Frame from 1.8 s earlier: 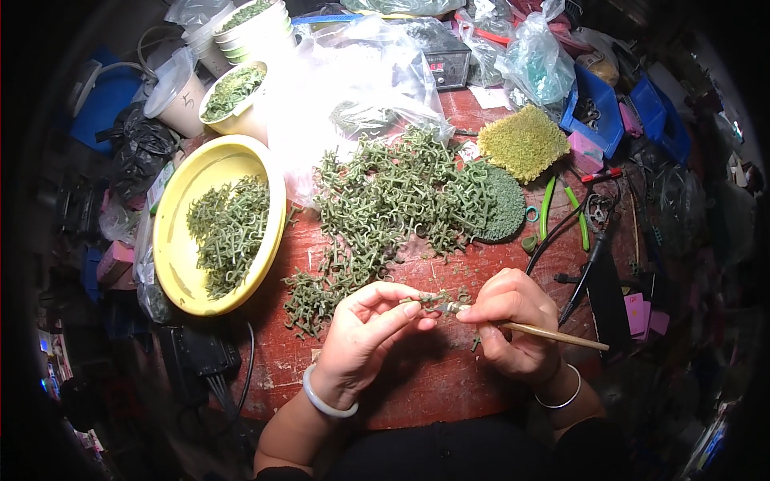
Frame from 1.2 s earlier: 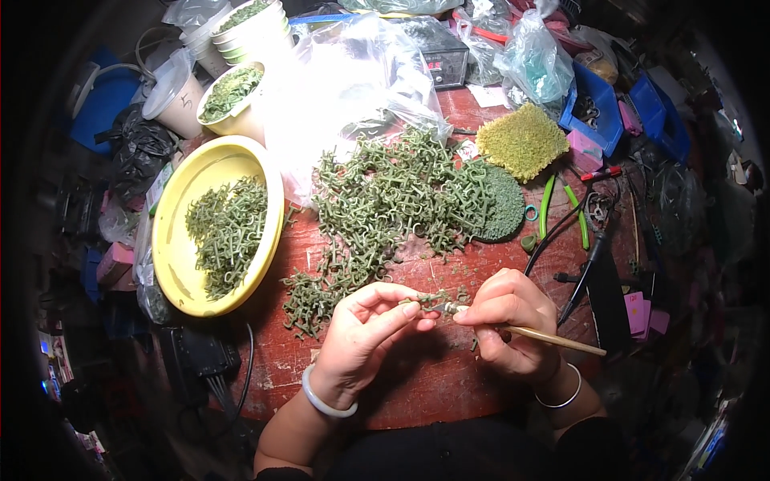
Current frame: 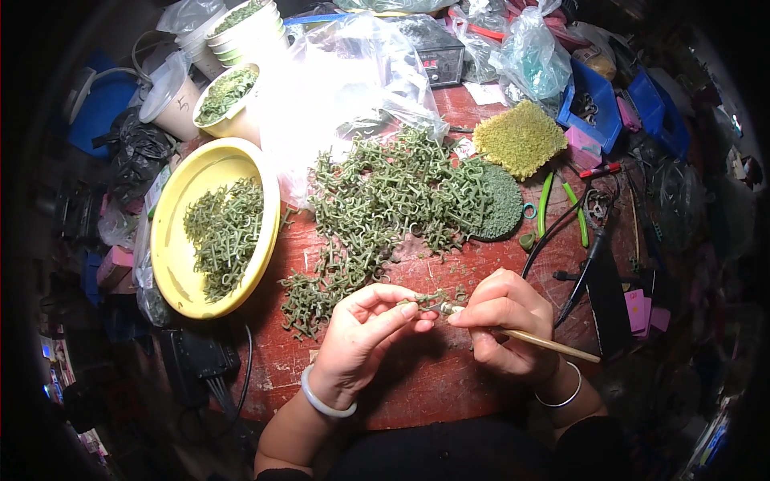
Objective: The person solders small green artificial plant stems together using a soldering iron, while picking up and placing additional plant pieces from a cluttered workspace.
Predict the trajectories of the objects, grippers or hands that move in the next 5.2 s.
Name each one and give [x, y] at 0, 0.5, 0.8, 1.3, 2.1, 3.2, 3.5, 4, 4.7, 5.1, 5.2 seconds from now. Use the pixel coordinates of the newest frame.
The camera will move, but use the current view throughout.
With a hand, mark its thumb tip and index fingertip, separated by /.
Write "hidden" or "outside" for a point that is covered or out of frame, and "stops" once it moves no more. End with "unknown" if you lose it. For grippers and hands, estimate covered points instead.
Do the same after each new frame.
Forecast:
wooden-handled craft knife: [514, 333] [512, 335] [512, 335] [511, 335] [528, 292] [579, 274] [580, 273] [559, 308] stops
black soldering iron: [596, 244] [596, 244] [596, 244] [596, 244] [596, 244] [549, 235] [552, 234] [508, 289] [506, 290] [508, 281] [505, 281]
small green plant stem: hidden [420, 303] [421, 303] [423, 304] [412, 291] [406, 284] [407, 282] [413, 288] [415, 288] [416, 289] hidden
right hand: [469, 332]/[459, 315] [467, 331]/[457, 315] [466, 333]/[457, 315] [466, 332]/[457, 315] [505, 266]/[502, 250] [555, 248]/[568, 243] [562, 247]/[575, 245] [514, 306]/[538, 279] [509, 305]/[534, 282] [515, 296]/[535, 283] [514, 296]/[533, 283]

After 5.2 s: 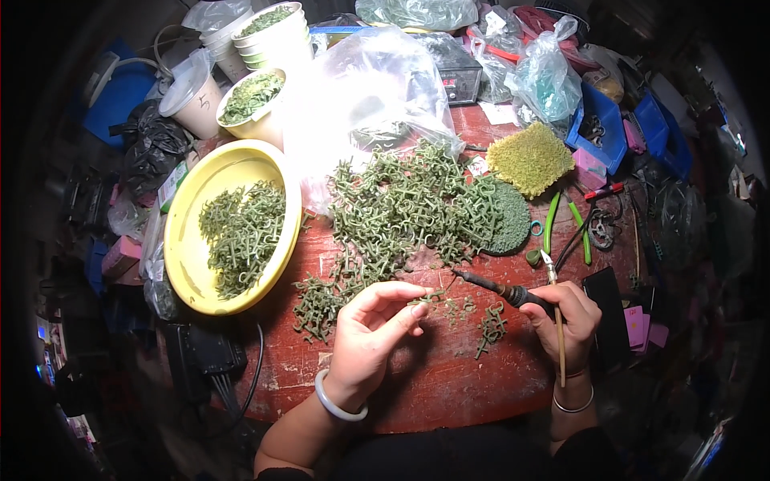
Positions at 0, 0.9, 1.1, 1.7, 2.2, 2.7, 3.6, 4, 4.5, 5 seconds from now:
wooden-handled craft knife: [558, 316] [554, 317] [555, 318] [558, 316] [561, 319] [554, 320] [556, 320] [598, 297] [599, 280] [530, 316]
black soldering iron: [511, 293] [506, 300] [506, 300] [512, 294] [511, 303] [504, 304] [507, 303] [581, 247] [608, 254] [600, 256]
small green plant stem: hidden hidden hidden [426, 297] [422, 292] [423, 294] [421, 297] [420, 299] [409, 302] [429, 310]
right hand: [519, 307]/[537, 296] [512, 309]/[531, 300] [512, 309]/[531, 300] [515, 308]/[533, 296] [513, 319]/[540, 295] [507, 318]/[533, 298] [508, 319]/[537, 296] [579, 266]/[594, 254] [598, 272]/[616, 246] [508, 299]/[512, 286]

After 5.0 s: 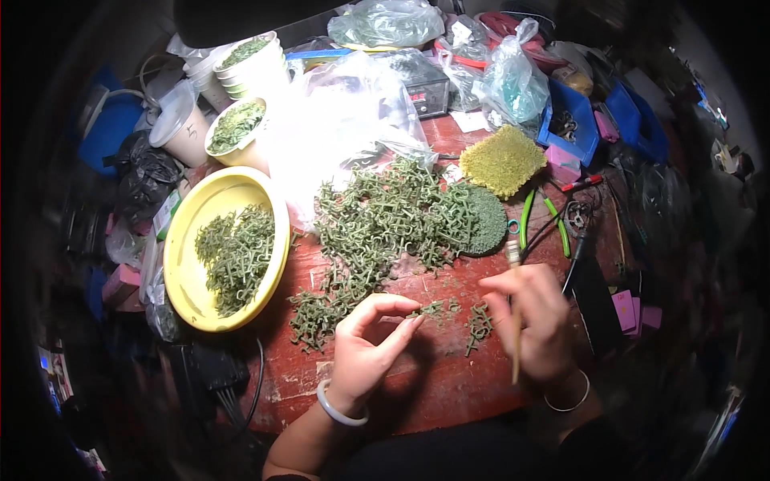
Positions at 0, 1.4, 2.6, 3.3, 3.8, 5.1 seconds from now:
wooden-handled craft knife: [516, 309] [493, 321] [486, 325] stops
small green plant stem: [420, 313] [443, 310] [437, 316] stops
left hand: [415, 322]/[411, 306] [417, 320]/[424, 297] [425, 329]/[426, 308] [425, 331]/[423, 309] [425, 332]/[423, 301] [424, 329]/[427, 308]
right hand: [494, 296]/[496, 282] [467, 315]/[468, 304] [459, 322]/[460, 315] stops

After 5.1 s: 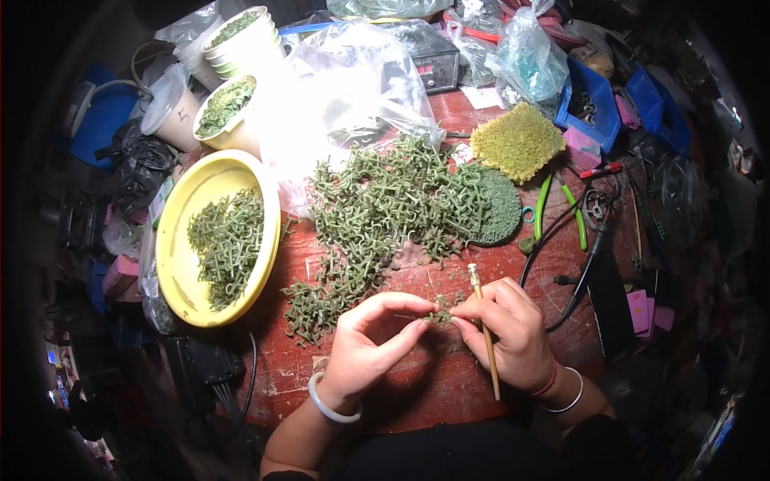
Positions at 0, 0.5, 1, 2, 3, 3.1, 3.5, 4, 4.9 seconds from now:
wooden-handled craft knife: [485, 326] [488, 326] [475, 303] [463, 299] [480, 301] [482, 301] [484, 303] [497, 332] [498, 349]
small green plant stem: hidden hidden hidden hidden [434, 323] [433, 323] [431, 323] [418, 310] [408, 303]
left hand: [422, 326]/[426, 303] [421, 324]/[425, 301] [399, 297]/[399, 322] [416, 308]/[418, 294] [425, 331]/[421, 323] [423, 332]/[419, 324] [418, 332]/[414, 323] [421, 321]/[420, 295] [414, 319]/[410, 301]
right hand: [461, 322]/[463, 314] [461, 321]/[464, 311] [453, 301]/[450, 284] [451, 299]/[450, 282] [469, 301]/[465, 290] [469, 300]/[467, 289] [467, 302]/[467, 289] [472, 323]/[466, 307] [463, 336]/[458, 322]

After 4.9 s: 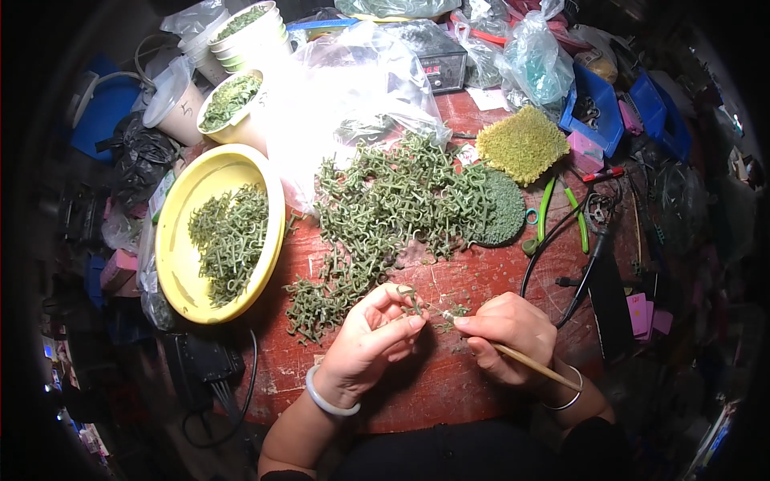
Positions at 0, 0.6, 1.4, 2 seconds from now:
wooden-handled craft knife: [503, 349] [477, 336] [518, 345] [512, 347]
small green plant stem: [411, 302] [422, 327] [415, 320] [413, 320]
left hand: [418, 318]/[413, 300] [439, 339]/[434, 312] [423, 326]/[422, 307] [424, 327]/[423, 308]
right hand: [468, 335]/[463, 321] [448, 329]/[454, 313] [476, 341]/[466, 326] [470, 345]/[462, 326]

